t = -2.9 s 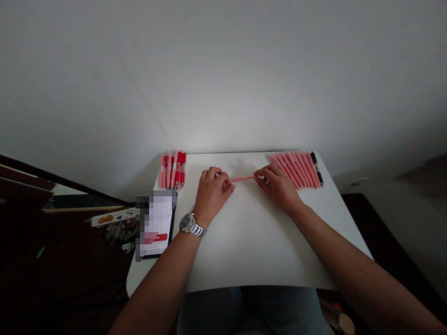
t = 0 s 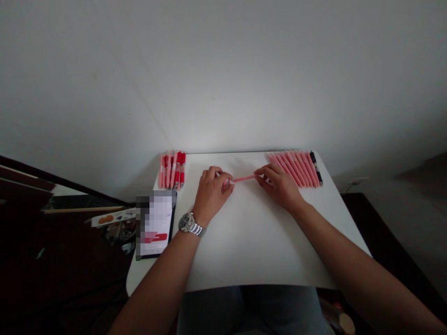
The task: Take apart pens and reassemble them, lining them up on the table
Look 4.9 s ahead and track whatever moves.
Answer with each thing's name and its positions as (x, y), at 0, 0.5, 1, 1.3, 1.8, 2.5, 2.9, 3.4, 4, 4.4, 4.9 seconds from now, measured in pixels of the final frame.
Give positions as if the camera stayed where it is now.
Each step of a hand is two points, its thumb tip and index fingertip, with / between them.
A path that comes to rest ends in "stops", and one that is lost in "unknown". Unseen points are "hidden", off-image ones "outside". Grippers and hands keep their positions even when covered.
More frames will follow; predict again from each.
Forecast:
left hand: (231, 185)/(233, 180) (231, 184)/(232, 180) (232, 185)/(233, 180) (232, 185)/(233, 180) (232, 185)/(233, 180) (232, 186)/(233, 181) (233, 186)/(231, 185) (235, 188)/(231, 186) (234, 187)/(231, 187) (235, 186)/(231, 185) (216, 174)/(218, 173)

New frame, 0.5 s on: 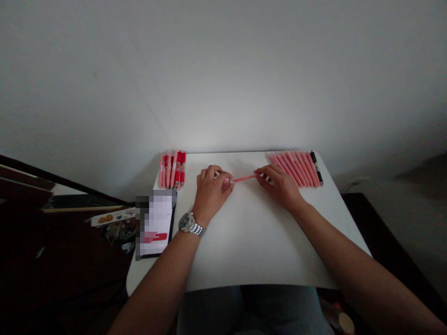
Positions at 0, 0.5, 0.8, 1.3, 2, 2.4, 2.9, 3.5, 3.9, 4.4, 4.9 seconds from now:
left hand: (231, 184)/(232, 179) (232, 184)/(233, 180) (232, 184)/(233, 180) (232, 185)/(233, 179) (232, 185)/(233, 181) (233, 186)/(231, 184) (235, 187)/(231, 185) (235, 187)/(231, 186) (235, 186)/(231, 185) (216, 173)/(218, 173) (213, 174)/(215, 172)

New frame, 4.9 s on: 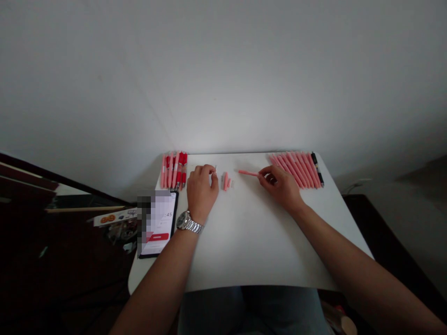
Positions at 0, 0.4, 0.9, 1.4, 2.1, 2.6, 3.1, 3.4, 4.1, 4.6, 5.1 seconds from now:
pink pen barrel: (251, 174) (249, 177) (248, 181) stops
left hand: (213, 175)/(215, 173) (214, 178)/(215, 174) (220, 180)/(221, 177) (218, 175)/(218, 177) (218, 174)/(219, 178) (219, 174)/(220, 179) (220, 175)/(220, 178) (221, 175)/(220, 178) (230, 178)/(230, 176) (236, 183)/(237, 182) (238, 189)/(238, 180)
right hand: (259, 177)/(261, 177) (260, 179)/(261, 180) (256, 182)/(258, 184) (257, 181)/(259, 183) (256, 179)/(261, 185) (256, 178)/(260, 185) (254, 181)/(252, 179) (252, 184)/(250, 181) stops

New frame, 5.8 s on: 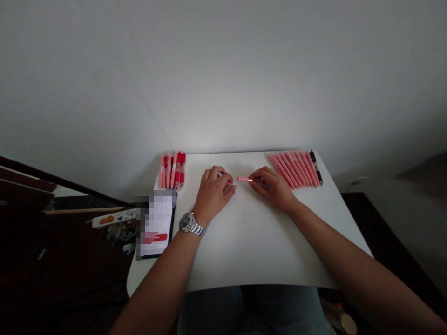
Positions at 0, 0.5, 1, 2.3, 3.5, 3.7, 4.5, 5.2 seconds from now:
pink pen barrel: (249, 181) (248, 181) (250, 179) (249, 181) (250, 180) (250, 178) (256, 175) (255, 174)
left hand: (234, 186)/(232, 183) (233, 185)/(234, 184) (230, 178)/(231, 178) (236, 183)/(237, 182) (232, 181)/(234, 179) (229, 179)/(232, 178) (227, 180)/(230, 177) (229, 183)/(229, 182)

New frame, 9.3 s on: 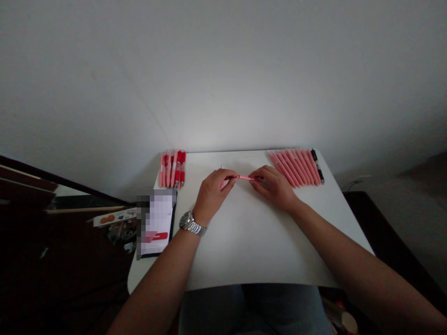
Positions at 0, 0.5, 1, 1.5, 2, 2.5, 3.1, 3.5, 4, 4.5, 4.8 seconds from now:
pink pen barrel: (249, 178) (249, 178) (249, 178) (252, 174) (256, 172) stops
left hand: (236, 180)/(238, 178) (236, 181)/(237, 178) (236, 179)/(238, 178) (229, 176)/(231, 174) (221, 173)/(222, 172) (220, 177)/(221, 175) (219, 177)/(221, 174) (216, 177)/(220, 175) (211, 178)/(213, 175) (213, 177)/(211, 181) (214, 176)/(212, 179)
right hand: (252, 182)/(250, 180) (252, 182)/(250, 180) (252, 182)/(250, 179) (254, 179)/(253, 176) (255, 177)/(257, 173) stops

